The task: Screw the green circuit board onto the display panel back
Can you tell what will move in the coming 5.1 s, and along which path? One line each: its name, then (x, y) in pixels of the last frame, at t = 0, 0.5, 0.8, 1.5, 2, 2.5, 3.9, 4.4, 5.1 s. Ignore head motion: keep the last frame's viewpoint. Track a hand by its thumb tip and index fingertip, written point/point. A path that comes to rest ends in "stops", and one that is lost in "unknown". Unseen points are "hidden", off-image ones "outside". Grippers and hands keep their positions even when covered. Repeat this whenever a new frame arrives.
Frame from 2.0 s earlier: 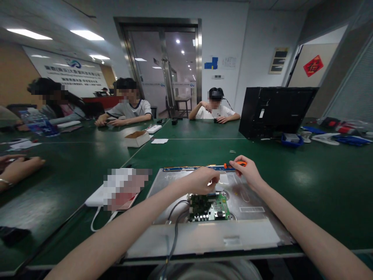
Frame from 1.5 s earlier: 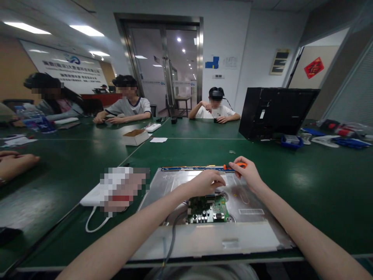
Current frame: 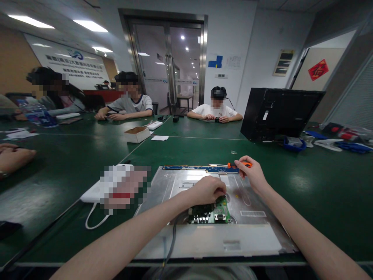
orange and black screwdriver: (233, 165) (233, 166) (234, 166) (232, 160) (240, 160) (236, 171) (233, 173) stops
right hand: (233, 160)/(239, 165) (234, 160)/(239, 165) (234, 159)/(239, 165) (233, 161)/(241, 160) (243, 154)/(248, 153) (238, 166)/(241, 152) (227, 174)/(234, 154) stops

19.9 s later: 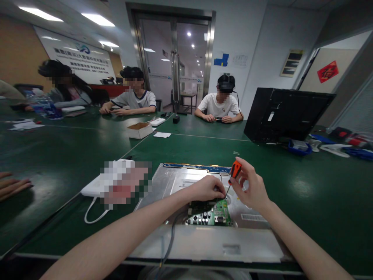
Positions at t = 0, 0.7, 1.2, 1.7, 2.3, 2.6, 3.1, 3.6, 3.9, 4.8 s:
right hand: (232, 178)/(233, 159) (233, 178)/(234, 158) (231, 178)/(232, 159) (232, 177)/(233, 159) (232, 178)/(235, 160) (232, 177)/(235, 159) (230, 177)/(234, 161) (231, 177)/(235, 162) (233, 176)/(242, 164) (234, 176)/(235, 164)

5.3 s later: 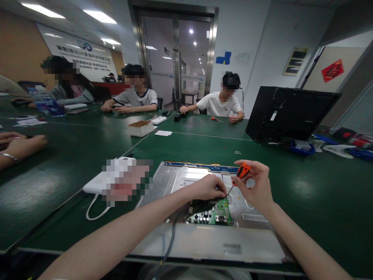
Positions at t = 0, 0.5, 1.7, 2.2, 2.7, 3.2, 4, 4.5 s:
right hand: (233, 176)/(244, 165) (237, 174)/(240, 162) (233, 175)/(247, 166) (236, 174)/(238, 162) (232, 177)/(245, 165) (235, 174)/(234, 160) (236, 175)/(234, 161) (236, 175)/(238, 161)

